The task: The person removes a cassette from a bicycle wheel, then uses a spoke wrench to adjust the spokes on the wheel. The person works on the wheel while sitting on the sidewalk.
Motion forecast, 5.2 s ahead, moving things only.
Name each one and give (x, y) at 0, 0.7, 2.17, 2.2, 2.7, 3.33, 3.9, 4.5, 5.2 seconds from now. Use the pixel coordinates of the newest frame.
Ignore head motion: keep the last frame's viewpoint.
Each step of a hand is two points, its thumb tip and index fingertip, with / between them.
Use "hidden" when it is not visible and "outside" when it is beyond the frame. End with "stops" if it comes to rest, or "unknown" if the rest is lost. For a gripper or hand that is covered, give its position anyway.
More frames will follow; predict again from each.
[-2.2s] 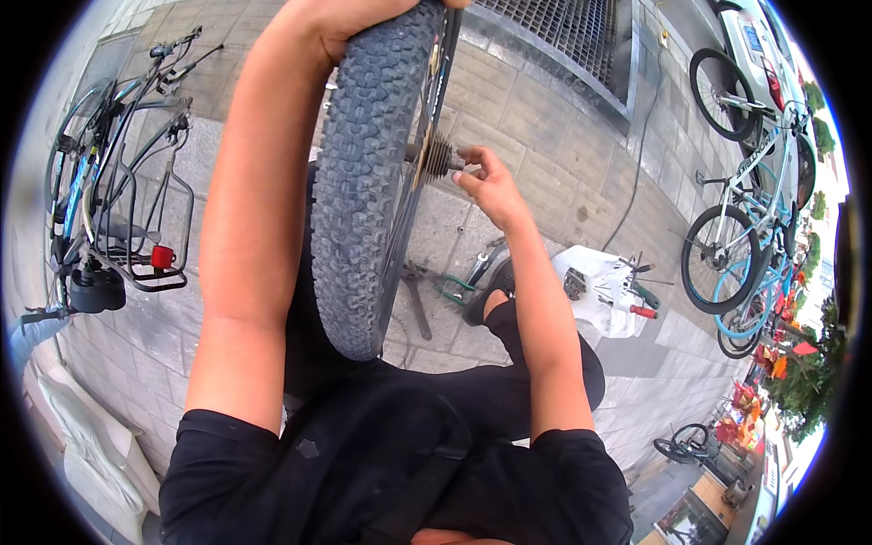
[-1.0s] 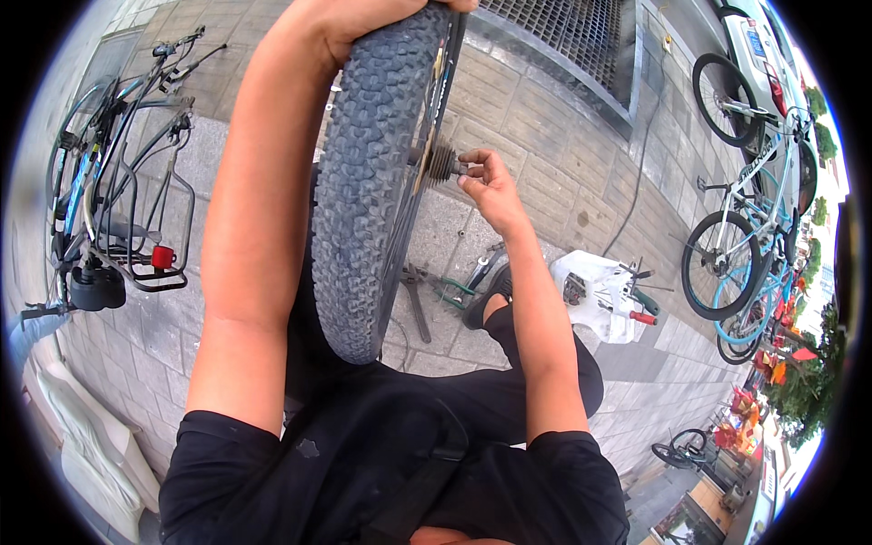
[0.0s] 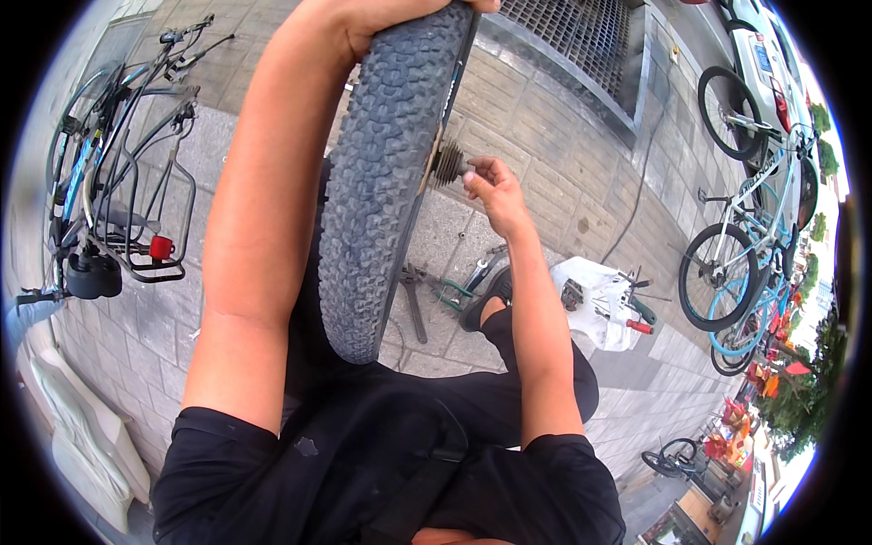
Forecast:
bicycle wheel with black knobby tire: (392, 166) (390, 164) (384, 164) (376, 162) (412, 147) (395, 145) (376, 160) (397, 147) (413, 149)
metal sprocket cassette: (448, 163) (448, 162) (469, 193) (468, 193) (503, 217) (521, 220) stops
steel axle rod: hidden hidden hidden hidden hidden (539, 246) (539, 246) (542, 245) (707, 247)
yellowed plastic spoke protector disc: (435, 157) (434, 155) (448, 157) (444, 157) (473, 154) (440, 153) (424, 153) (438, 155) (454, 160)
left hand: (496, 2)/outside outside outside outside outside outside outside outside outside
right hand: (471, 166)/(468, 164) (476, 161)/(475, 164) (484, 197)/(478, 188) (484, 198)/(477, 191) (508, 219)/(508, 221) (517, 225)/(526, 226) (474, 263)/(475, 267) (479, 249)/(472, 259) (628, 246)/(625, 234)

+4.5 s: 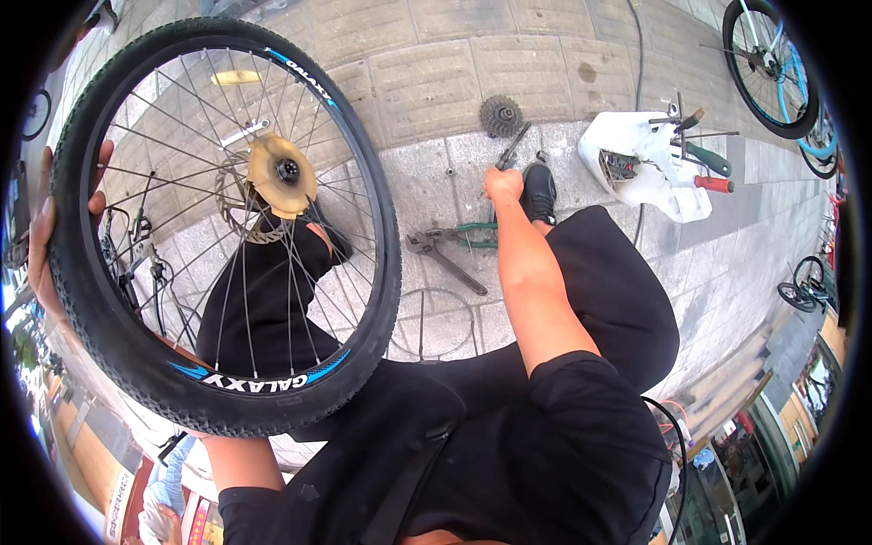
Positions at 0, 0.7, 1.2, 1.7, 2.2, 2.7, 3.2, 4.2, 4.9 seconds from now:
steel axle rod: (514, 146) (741, 34) hidden hidden hidden hidden hidden hidden hidden
yellowed plastic spoke protector disc: (282, 174) (261, 196) (269, 192) (272, 191) (272, 192) (273, 190) (272, 190) stops
left hand: (52, 195)/(64, 139) (72, 155)/(85, 103) (70, 162)/(79, 107) (69, 161)/(78, 108) (71, 161)/(78, 110) (71, 164)/(79, 111) stops
right hand: (490, 165)/(490, 178) (588, 105)/(574, 83) (621, 112)/(606, 86) (615, 106)/(616, 86) (612, 109)/(619, 96) (612, 115)/(628, 104) (616, 123)/(650, 123) (614, 130)/(657, 135) (693, 139)/(644, 124)

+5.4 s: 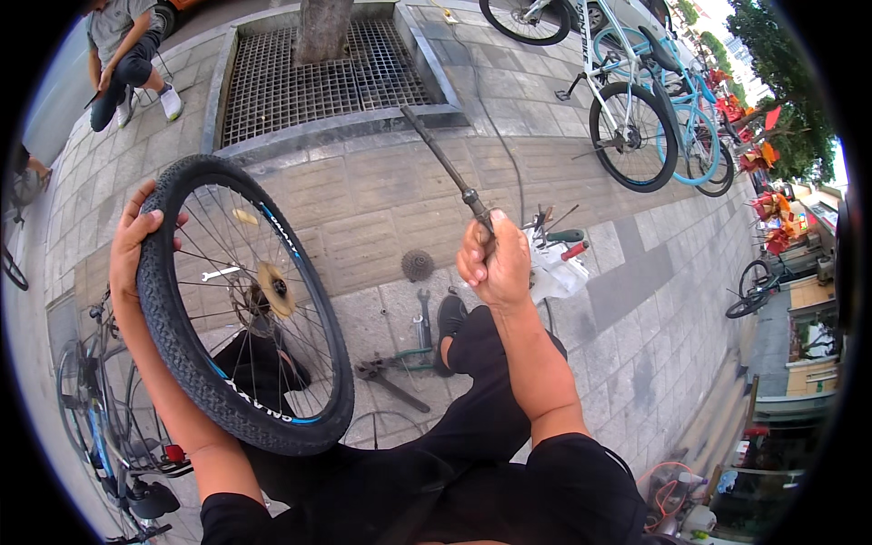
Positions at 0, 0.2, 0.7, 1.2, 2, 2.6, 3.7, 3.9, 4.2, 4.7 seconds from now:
bicycle wheel with black knobby tire: (248, 300) (247, 301) (245, 301) (250, 300) (234, 320) (229, 323) (219, 303) (214, 324) (250, 319) (281, 347)
steel axle rod: (454, 177) (450, 181) (442, 192) (447, 196) (406, 225) (388, 259) (399, 280) (392, 287) (384, 293) (384, 293)
yellowed plastic spoke protector disc: (275, 287) (276, 287) (275, 289) (280, 287) hidden hidden (262, 282) (247, 299) hidden hidden
left hand: (158, 212)/(158, 182) (158, 211)/(158, 182) (157, 211)/(158, 182) (163, 207)/(164, 179) (177, 209)/(174, 177) (172, 211)/(168, 179) (167, 207)/(161, 176) (161, 227)/(162, 199) (213, 206)/(199, 173) (207, 239)/(182, 200)
right hand: (503, 210)/(486, 243) (503, 212)/(492, 248) (507, 213)/(496, 254) (514, 218)/(502, 255) (454, 217)/(457, 235) (423, 240)/(431, 257) (411, 292)/(411, 298) (407, 296)/(409, 302) (382, 337)/(389, 341) (367, 362)/(371, 370)

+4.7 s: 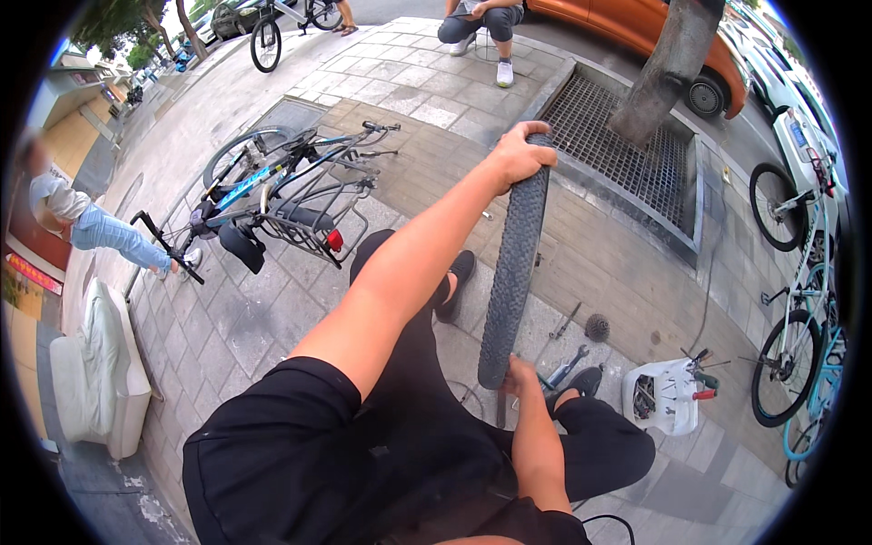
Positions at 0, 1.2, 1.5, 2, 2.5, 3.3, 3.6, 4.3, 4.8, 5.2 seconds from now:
bicycle wheel with black knobby tire: (515, 262) (516, 248) (538, 250) (528, 242) (524, 231) (564, 191) (565, 194) (570, 192) (566, 185) (546, 166)
yellowed plastic spoke protector disc: hidden hidden hidden hidden (546, 236) (577, 188) (565, 186) (560, 187) (564, 186) (593, 206)
left hand: (549, 160)/(543, 129) (547, 154)/(539, 154) (564, 141)/(562, 154) (556, 266)/(518, 228) (521, 208)/(514, 181) (322, 114)/(383, 73) (322, 111)/(380, 93) (332, 138)/(376, 110) (328, 153)/(364, 105) (325, 160)/(378, 112)
right hand: (507, 354)/(500, 363) (528, 319)/(526, 316) (537, 322)/(541, 281) (534, 308)/(530, 276) (578, 291)/(579, 295) (671, 300)/(646, 298) (681, 306)/(664, 296) (693, 307)/(678, 294) (685, 298)/(671, 285) (684, 296)/(663, 290)

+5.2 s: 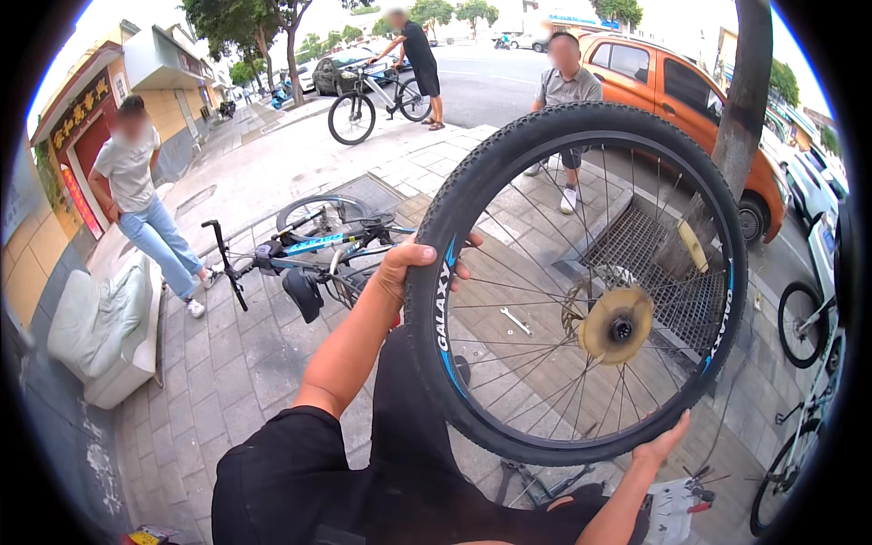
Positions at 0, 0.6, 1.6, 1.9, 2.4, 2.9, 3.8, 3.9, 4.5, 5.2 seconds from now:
bicycle wheel with black knobby tire: (583, 289) (585, 299) (566, 278) (551, 318) (568, 277) (548, 305) (582, 333) (581, 335) (635, 306) (613, 312)
yellowed plastic spoke protector disc: (617, 326) (634, 313) (585, 286) (561, 323) (524, 375) stops
left hand: (428, 251)/(468, 225) (426, 240)/(465, 219) (478, 229)/(487, 235) (465, 221)/(477, 226) (455, 220)/(466, 227) (466, 221)/(476, 228) (483, 229)/(491, 238) (485, 231)/(493, 240) (518, 257)/(525, 286) (484, 247)/(493, 254)
right hand: (690, 409)/(671, 404) (712, 433)/(705, 402) (557, 329)/(570, 299) (530, 373)/(530, 343) (567, 301)/(574, 273) (552, 344)/(551, 317) (629, 327)/(636, 327) (629, 330)/(636, 331) (751, 440)/(748, 394) (702, 424)/(695, 415)

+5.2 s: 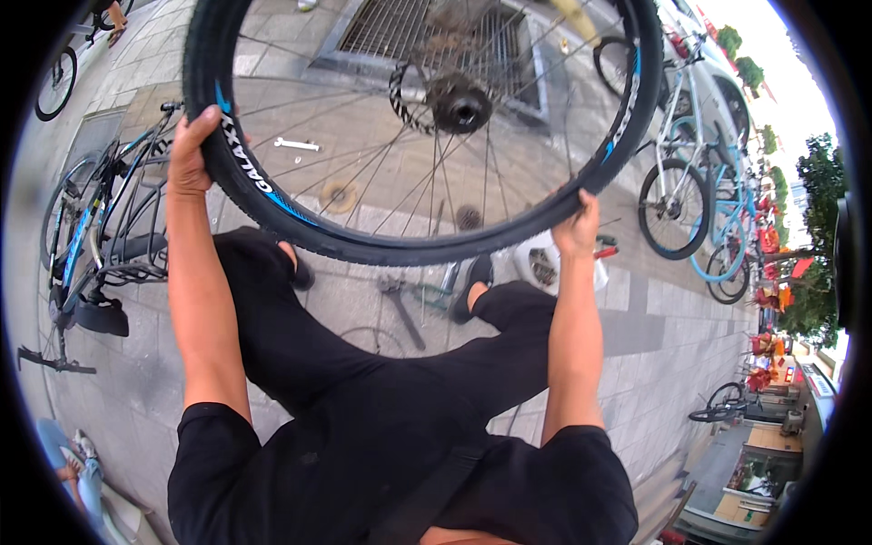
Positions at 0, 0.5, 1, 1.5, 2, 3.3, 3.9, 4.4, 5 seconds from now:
bicycle wheel with black knobby tire: (433, 95) (340, 119) (343, 123) (356, 112) (351, 102) (345, 99) (355, 89) (360, 88) (362, 86)
left hand: (212, 101)/(231, 100) (284, 114)/(269, 109) (328, 115)/(302, 111) (361, 114)/(336, 94) (363, 106)/(338, 86) (280, 40)/(266, 29) (287, 42)/(283, 42) (310, 38)/(281, 37) (311, 41)/(282, 34)
right hand: (585, 189)/(571, 180) (462, 207)/(471, 203) (466, 253)/(462, 248) (518, 238)/(510, 225) (455, 226)/(450, 220) (415, 301)/(421, 302) (476, 248)/(479, 247) (552, 249)/(556, 256) (594, 226)/(594, 221)

